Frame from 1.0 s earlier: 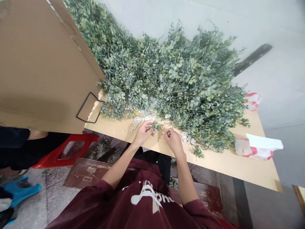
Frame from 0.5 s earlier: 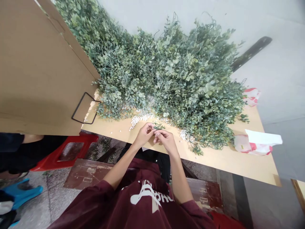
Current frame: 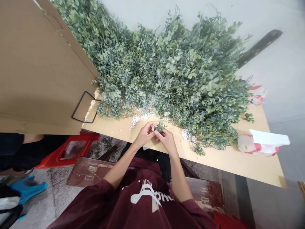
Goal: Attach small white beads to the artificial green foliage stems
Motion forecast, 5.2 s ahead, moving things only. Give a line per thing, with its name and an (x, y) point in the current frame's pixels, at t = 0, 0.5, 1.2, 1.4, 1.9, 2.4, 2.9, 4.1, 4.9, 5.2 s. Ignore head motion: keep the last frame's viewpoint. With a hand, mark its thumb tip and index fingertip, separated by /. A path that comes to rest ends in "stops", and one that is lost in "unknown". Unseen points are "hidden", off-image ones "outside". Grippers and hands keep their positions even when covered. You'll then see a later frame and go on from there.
small green foliage sprig: (160, 127) (158, 126) (159, 133) (160, 131) (159, 136) (159, 136) (159, 137) (159, 130) (159, 126) (159, 127)
small white bead: hidden hidden (167, 134) (164, 132) (163, 132) (161, 132) (161, 133) (161, 125) (162, 122) (162, 122)
left hand: (157, 131)/(157, 124) (153, 125)/(153, 124) (157, 127)/(159, 128) (159, 130)/(160, 133) (160, 131)/(160, 135) (160, 132)/(160, 137) (160, 132)/(159, 136) (160, 124)/(160, 129) (161, 121)/(162, 125) (161, 121)/(162, 125)
right hand: (156, 132)/(157, 134) (158, 130)/(158, 132) (165, 134)/(164, 134) (166, 131)/(165, 130) (163, 132)/(162, 132) (162, 130)/(161, 132) (163, 131)/(161, 133) (161, 125)/(161, 125) (163, 121)/(163, 122) (163, 121)/(162, 122)

